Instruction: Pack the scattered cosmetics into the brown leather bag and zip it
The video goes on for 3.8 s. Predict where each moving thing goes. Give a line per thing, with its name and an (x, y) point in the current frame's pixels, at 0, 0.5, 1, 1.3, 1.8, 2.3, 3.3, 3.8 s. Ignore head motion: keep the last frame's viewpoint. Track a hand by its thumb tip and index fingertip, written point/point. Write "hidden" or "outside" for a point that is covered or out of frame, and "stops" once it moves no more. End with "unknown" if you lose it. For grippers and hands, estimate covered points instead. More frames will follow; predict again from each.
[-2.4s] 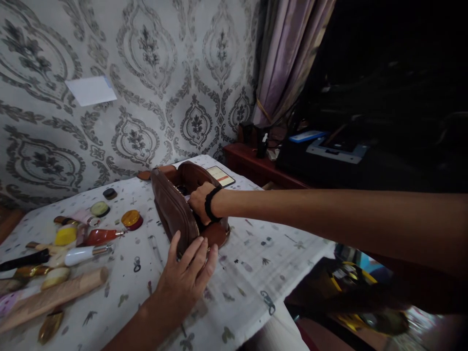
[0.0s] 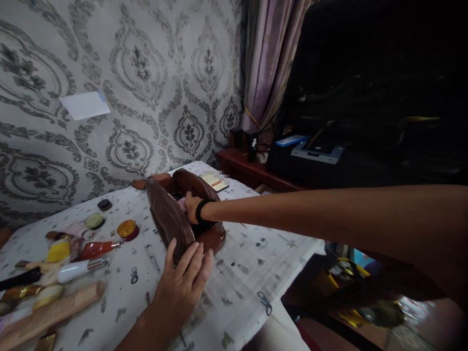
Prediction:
left hand: (196, 270)/(211, 252) (199, 269)/(211, 252) (202, 270)/(211, 253) (200, 269)/(211, 252) (200, 270)/(214, 257) (147, 292)/(157, 276) (132, 233)/(131, 220) (133, 233)/(127, 220)

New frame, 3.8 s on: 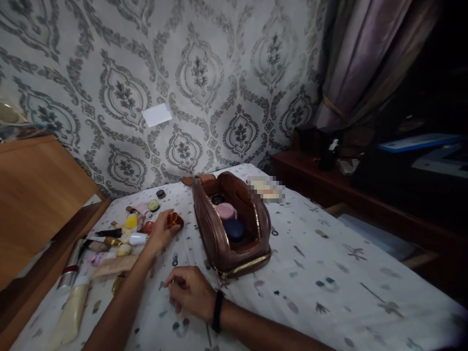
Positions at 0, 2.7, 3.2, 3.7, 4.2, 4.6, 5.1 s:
amber jar with gold lid: (175, 220) hidden hidden hidden (216, 196) stops
right hand: (169, 290)/(164, 292) (171, 296)/(162, 299) (172, 294)/(163, 299) (172, 295)/(163, 299) (172, 293)/(166, 294) (165, 297)/(166, 300) (157, 282)/(158, 283)

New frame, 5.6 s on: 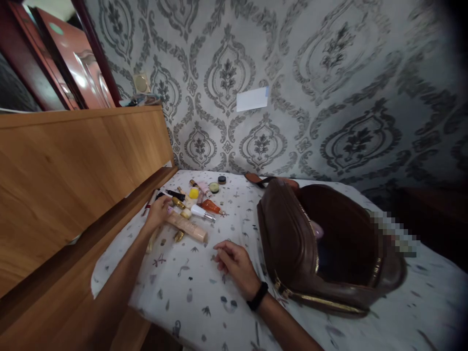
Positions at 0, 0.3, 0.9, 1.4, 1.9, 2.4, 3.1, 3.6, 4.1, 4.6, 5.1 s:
small jar with yellow lid: (194, 193) (194, 193) (196, 190) (196, 191) (192, 191) (208, 189) (346, 222) (338, 245) (332, 245) (336, 244) (338, 244)
left hand: (168, 203)/(174, 200) (183, 198)/(186, 196) (198, 193)/(193, 188) (200, 194)/(193, 189) (197, 191)/(189, 190) (209, 182)/(205, 189) (357, 229)/(339, 216) (343, 254)/(328, 241) (342, 254)/(322, 238) (339, 253)/(328, 239) (338, 250)/(333, 239)

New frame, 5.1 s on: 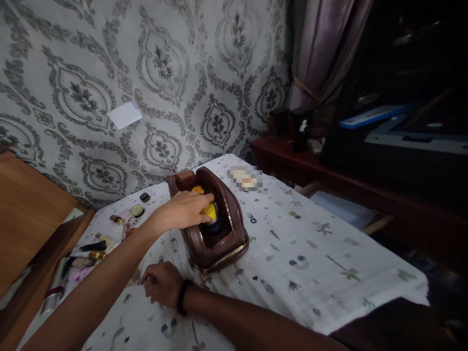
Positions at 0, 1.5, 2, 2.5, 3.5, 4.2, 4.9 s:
small jar with yellow lid: (209, 212) (198, 186) (197, 186) (198, 181) (197, 187) (191, 191) (196, 194)
left hand: (209, 217)/(207, 210) (193, 197)/(194, 193) (191, 196)/(194, 192) (195, 191)/(194, 187) (193, 196)/(194, 190) (186, 200)/(192, 189) (190, 200)/(192, 193)

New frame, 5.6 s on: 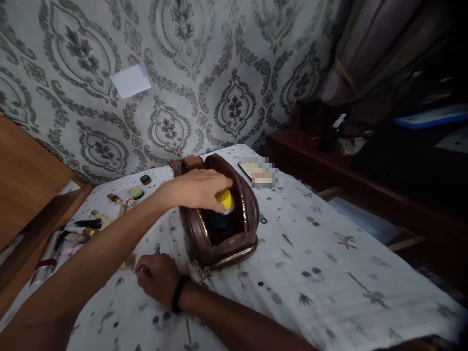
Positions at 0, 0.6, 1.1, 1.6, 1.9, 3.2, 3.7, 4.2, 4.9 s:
small jar with yellow lid: (225, 201) (232, 217) (224, 220) hidden hidden (207, 233) hidden hidden hidden
left hand: (223, 208)/(218, 197) (223, 223)/(223, 214) (216, 223)/(217, 220) unknown
right hand: (139, 275)/(132, 276) (138, 277)/(131, 277) (138, 277)/(132, 277) (139, 276)/(132, 276) (140, 277)/(133, 275) (141, 275)/(133, 277) (148, 262)/(146, 271) (125, 261)/(135, 260) (127, 191)/(130, 185)

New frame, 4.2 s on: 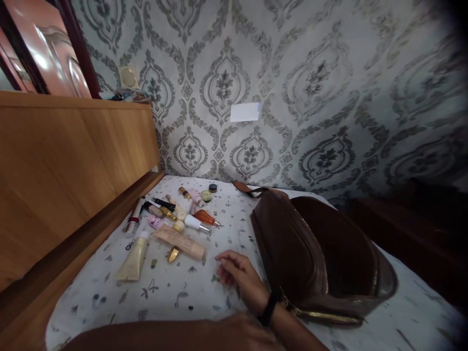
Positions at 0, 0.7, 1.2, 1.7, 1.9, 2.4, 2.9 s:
pale green round jar: (206, 196) (206, 196) (207, 195) (209, 205) stops
left hand: outside (246, 293)/(241, 288) (244, 287)/(240, 286) stops
right hand: (219, 258)/(217, 260) (202, 191)/(204, 187) (204, 197)/(206, 193) (206, 204)/(209, 201) (199, 204)/(201, 203) (182, 219)/(176, 216) (189, 204)/(185, 204)

